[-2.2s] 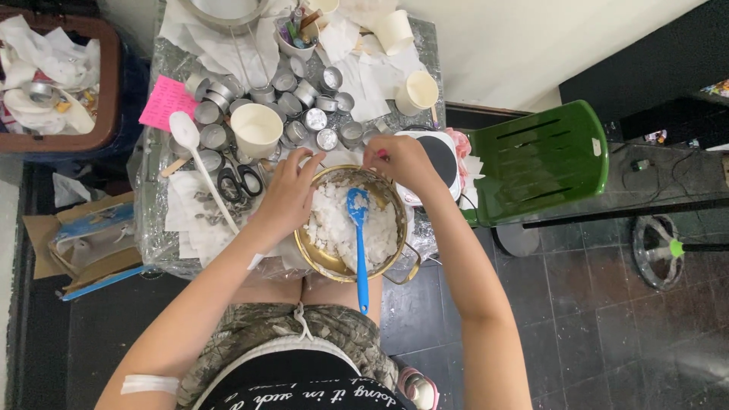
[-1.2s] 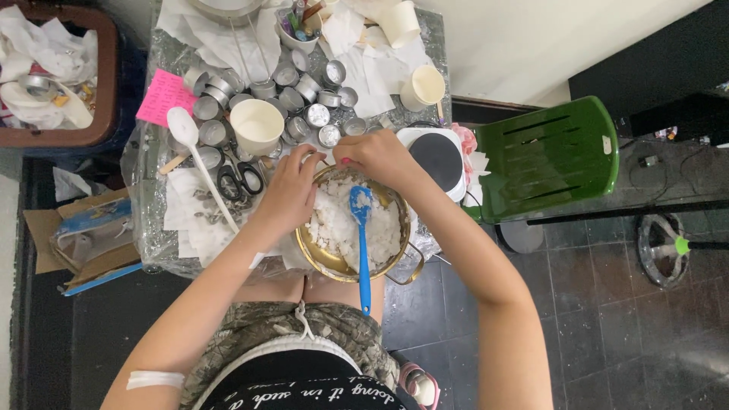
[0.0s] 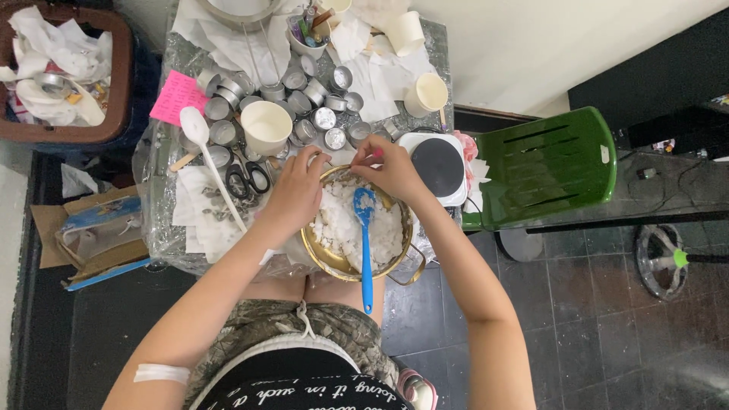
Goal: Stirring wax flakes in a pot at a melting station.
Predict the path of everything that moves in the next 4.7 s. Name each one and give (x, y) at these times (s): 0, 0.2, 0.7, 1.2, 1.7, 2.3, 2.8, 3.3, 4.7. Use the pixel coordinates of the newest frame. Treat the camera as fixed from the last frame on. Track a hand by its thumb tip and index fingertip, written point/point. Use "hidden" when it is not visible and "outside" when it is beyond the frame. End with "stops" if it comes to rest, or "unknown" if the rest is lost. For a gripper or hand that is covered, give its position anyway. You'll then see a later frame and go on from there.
pink-handled craft tool: (375, 157) (383, 164) hidden hidden hidden hidden hidden hidden (274, 206)
left hand: (316, 186)/(326, 157) (316, 186)/(325, 157) (315, 185)/(325, 158) (315, 186)/(325, 159) (318, 186)/(325, 158) (320, 185)/(326, 153) (319, 185)/(331, 159) (319, 186)/(330, 162) (355, 229)/(351, 225)
right hand: (354, 169)/(362, 160) (364, 172)/(374, 167) (369, 169)/(366, 166) (366, 168)/(365, 165) (372, 171)/(373, 171) (375, 168)/(374, 169) (368, 160)/(364, 162) (359, 162)/(352, 162) (420, 225)/(408, 224)

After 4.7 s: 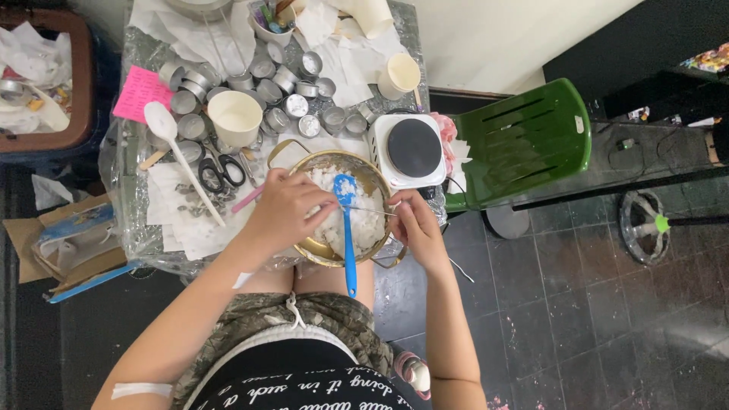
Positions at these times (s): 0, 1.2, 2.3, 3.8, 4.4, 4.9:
blue silicone spatula: (347, 231) (347, 231) (347, 231) (347, 231) (384, 213) (366, 200)
pink-handled craft tool: (253, 197) (253, 197) hidden (165, 177) (215, 154) (215, 154)
thin metal pick: (377, 212) (406, 199) hidden hidden hidden hidden
left hand: (337, 212)/(332, 209) (312, 208)/(319, 197) (275, 215)/(294, 202) (162, 185)/(148, 178) (277, 190)/(266, 182) (285, 179)/(275, 164)
right hand: (403, 204)/(391, 204) (418, 204)/(413, 190) (408, 223)/(402, 214) (356, 224)/(337, 201) (401, 228)/(395, 221) (379, 200)/(376, 202)

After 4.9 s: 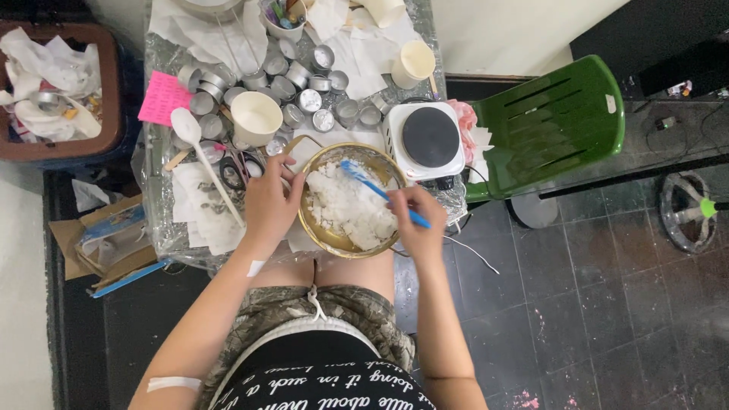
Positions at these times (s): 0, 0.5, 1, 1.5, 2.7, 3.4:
brass two-handled pot of wax flakes: (351, 199) (353, 195) (350, 191) (347, 199) (347, 184) (347, 189)
blue silicone spatula: (384, 195) (341, 233) (387, 211) (365, 223) (330, 213) (330, 213)
thin metal pick: hidden hidden hidden hidden (412, 222) (387, 141)
left hand: (304, 177)/(293, 163) (297, 172)/(292, 167) (298, 201)/(284, 185) (318, 253)/(314, 245) (311, 236)/(306, 175) (317, 193)/(285, 153)
right hand: (398, 194)/(394, 197) (347, 255)/(350, 255) (391, 228)/(390, 224) (374, 242)/(375, 240) (424, 227)/(426, 225) (389, 142)/(393, 142)

